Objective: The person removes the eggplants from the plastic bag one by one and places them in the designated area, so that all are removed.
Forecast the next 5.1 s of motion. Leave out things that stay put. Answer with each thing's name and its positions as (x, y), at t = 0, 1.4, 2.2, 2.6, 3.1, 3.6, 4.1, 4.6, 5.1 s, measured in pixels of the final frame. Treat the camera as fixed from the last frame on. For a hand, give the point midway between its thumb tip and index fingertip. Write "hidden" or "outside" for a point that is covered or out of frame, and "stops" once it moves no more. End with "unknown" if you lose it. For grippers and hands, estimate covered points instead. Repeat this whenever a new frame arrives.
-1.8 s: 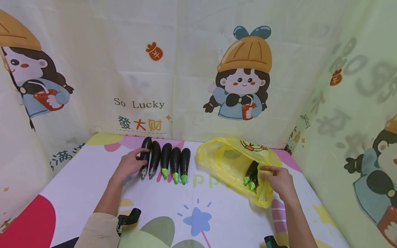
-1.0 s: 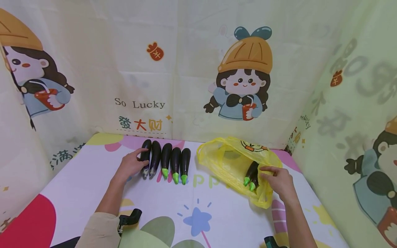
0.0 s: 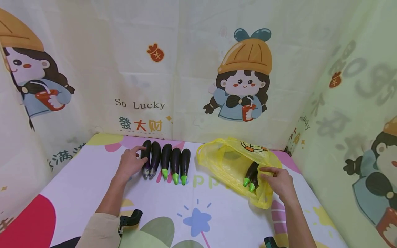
left hand: (143, 154) (191, 162) (216, 169) (224, 170) (231, 171) (241, 172) (250, 173) (256, 173) (257, 174)

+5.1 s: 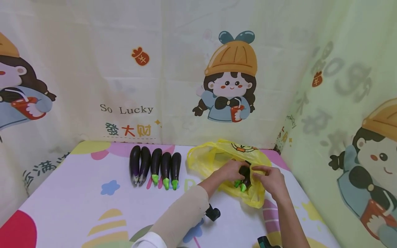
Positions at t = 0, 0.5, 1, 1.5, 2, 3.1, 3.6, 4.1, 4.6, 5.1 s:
dark eggplant with green stem: (243, 172) (244, 172) (244, 171) (239, 168) (235, 167) (221, 171) (208, 171) (186, 167) (167, 159) (151, 156)
left hand: (248, 174) (248, 176) (247, 175) (242, 171) (239, 170) (222, 177) (208, 177) (187, 174) (167, 165) (151, 161)

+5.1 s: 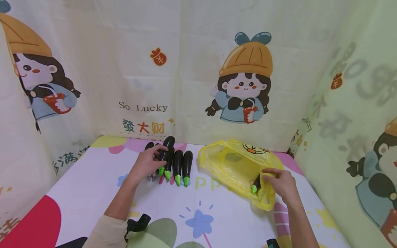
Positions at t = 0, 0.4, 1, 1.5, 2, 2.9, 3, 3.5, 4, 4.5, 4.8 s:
dark eggplant with green stem: (166, 152) (154, 151) (140, 153) (139, 157) stops
left hand: (165, 157) (154, 155) (140, 156) (138, 160) (139, 159) (138, 158) (138, 157) (161, 154) (181, 161) (204, 165) (216, 169)

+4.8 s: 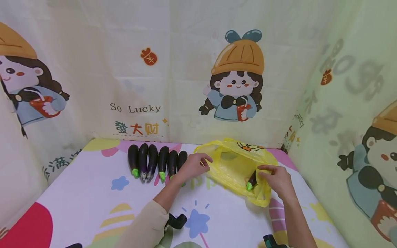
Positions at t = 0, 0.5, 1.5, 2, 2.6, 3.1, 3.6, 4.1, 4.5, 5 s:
dark eggplant with green stem: (252, 179) (252, 179) (252, 179) (254, 178) (253, 177) (252, 175) (248, 171) (243, 169) (241, 169) (234, 168)
left hand: (210, 168) (230, 174) (250, 178) (258, 179) (259, 178) (256, 177) (250, 173) (245, 171) (242, 171) (236, 170)

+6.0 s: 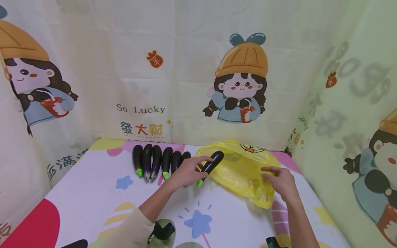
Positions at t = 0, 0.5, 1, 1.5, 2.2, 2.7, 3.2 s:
dark eggplant with green stem: (210, 167) (188, 161) (167, 154) (155, 152) (141, 151) (129, 154) (127, 158)
left hand: (210, 169) (187, 163) (165, 155) (152, 153) (137, 152) (126, 154) (123, 159)

